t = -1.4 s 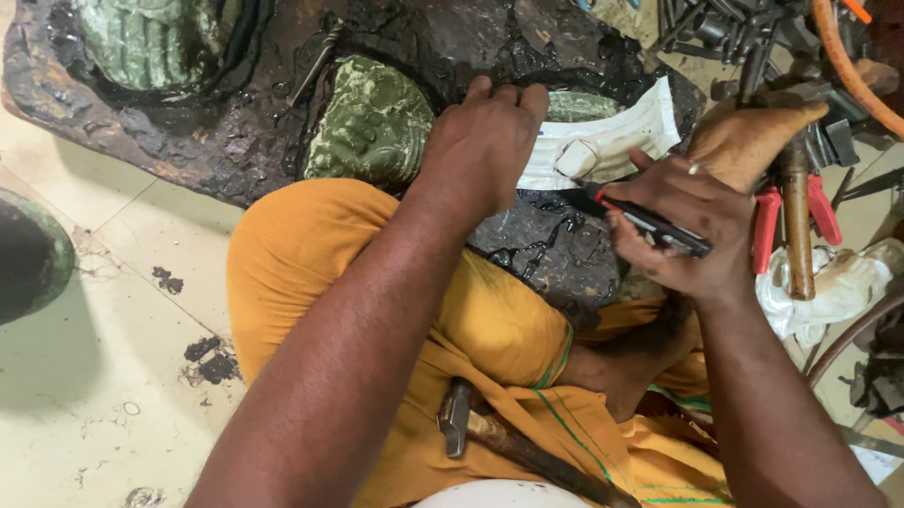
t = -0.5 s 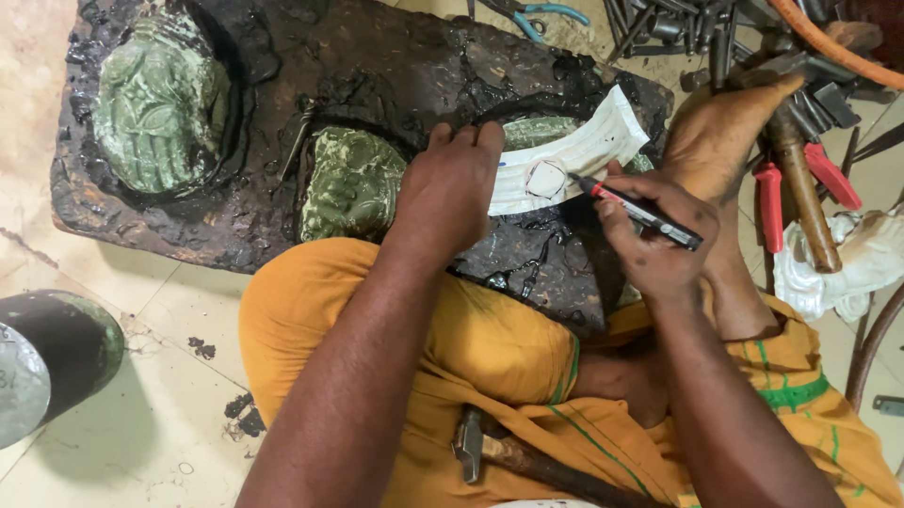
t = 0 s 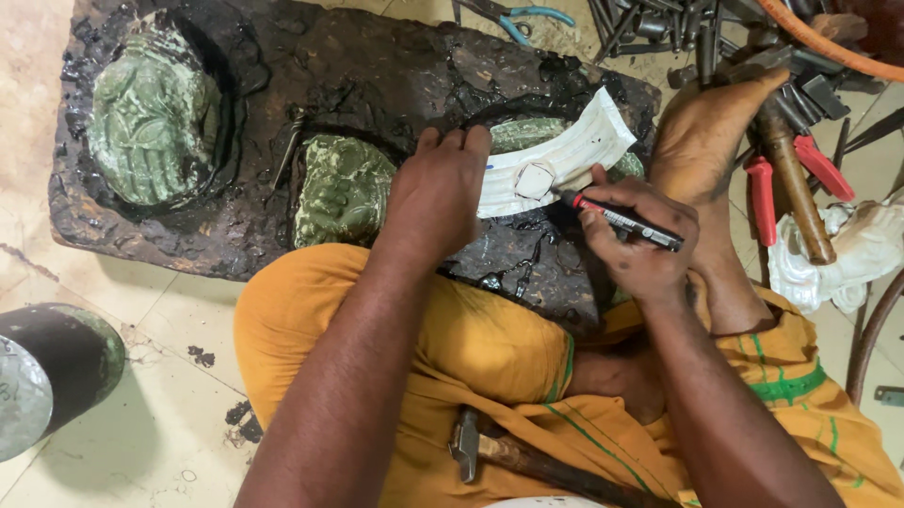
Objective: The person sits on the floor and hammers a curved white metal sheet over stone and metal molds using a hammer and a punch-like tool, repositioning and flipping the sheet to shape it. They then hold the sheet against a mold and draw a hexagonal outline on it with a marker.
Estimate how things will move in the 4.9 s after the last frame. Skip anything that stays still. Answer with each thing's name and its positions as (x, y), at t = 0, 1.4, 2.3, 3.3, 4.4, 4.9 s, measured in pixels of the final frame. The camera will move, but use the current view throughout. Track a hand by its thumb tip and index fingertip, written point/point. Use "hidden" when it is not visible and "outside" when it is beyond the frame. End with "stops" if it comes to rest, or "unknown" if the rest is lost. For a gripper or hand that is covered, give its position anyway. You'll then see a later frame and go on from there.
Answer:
black permanent marker with red band: (624, 219) (589, 209) (573, 217) (596, 184) (597, 181) (627, 153)
right hand: (594, 205)/(598, 194) (565, 203)/(570, 179) (550, 201)/(563, 184) (566, 182)/(567, 160) (565, 181)/(565, 160) (587, 162)/(587, 141)

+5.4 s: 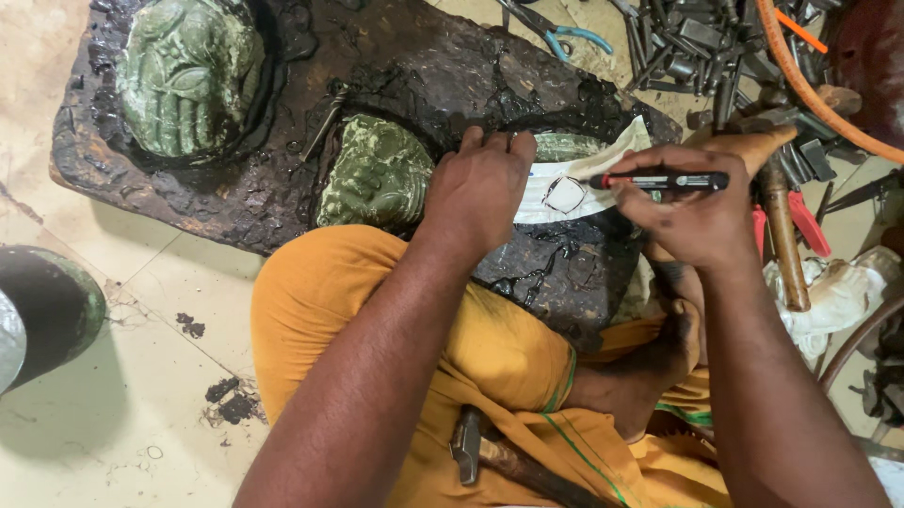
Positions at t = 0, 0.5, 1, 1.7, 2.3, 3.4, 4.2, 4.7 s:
black permanent marker with red band: (658, 181) (666, 182) (666, 187) (686, 185) (633, 359) (636, 351) (601, 449) (592, 478)
blue marker cap: hidden hidden hidden hidden hidden (465, 126) (535, 449) outside
left hand: (490, 197)/(510, 162) (490, 193)/(511, 158) (487, 199)/(507, 160) (486, 199)/(507, 160) (479, 185)/(502, 155) (509, 135)/(465, 118) (564, 467)/(566, 445) outside/(592, 498)
right hand: (618, 187)/(617, 168) (628, 187)/(622, 171) (629, 198)/(625, 173) (651, 176)/(657, 156) (621, 354)/(630, 331) (610, 349)/(634, 325) (601, 460)/(593, 432) (585, 486)/(572, 462)

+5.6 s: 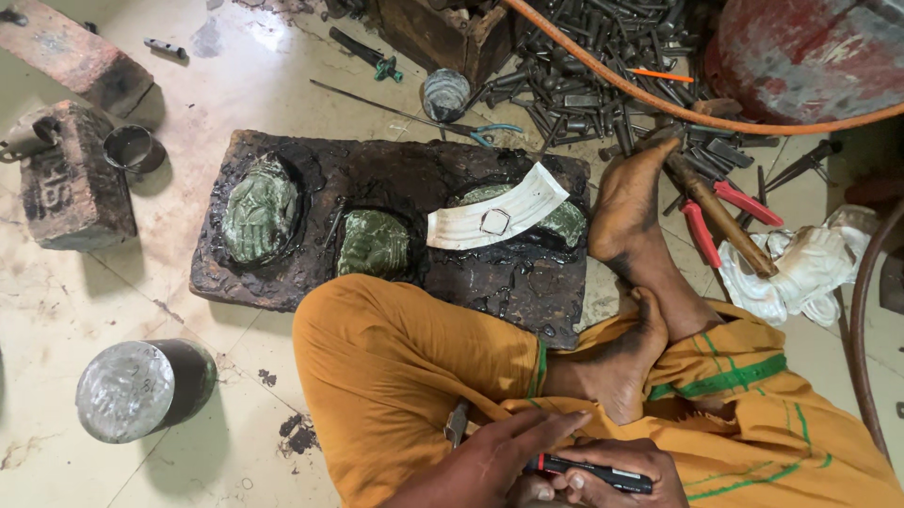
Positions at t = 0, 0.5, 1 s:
black permanent marker with red band: (593, 473) (660, 330) (629, 339)
blue marker cap: (606, 335) (632, 285) (624, 295)
left hand: (545, 490)/(576, 414) (506, 273)/(491, 213) (464, 271)/(461, 210)
right hand: (572, 481)/(559, 464) (649, 343)/(650, 321) (622, 352)/(616, 334)

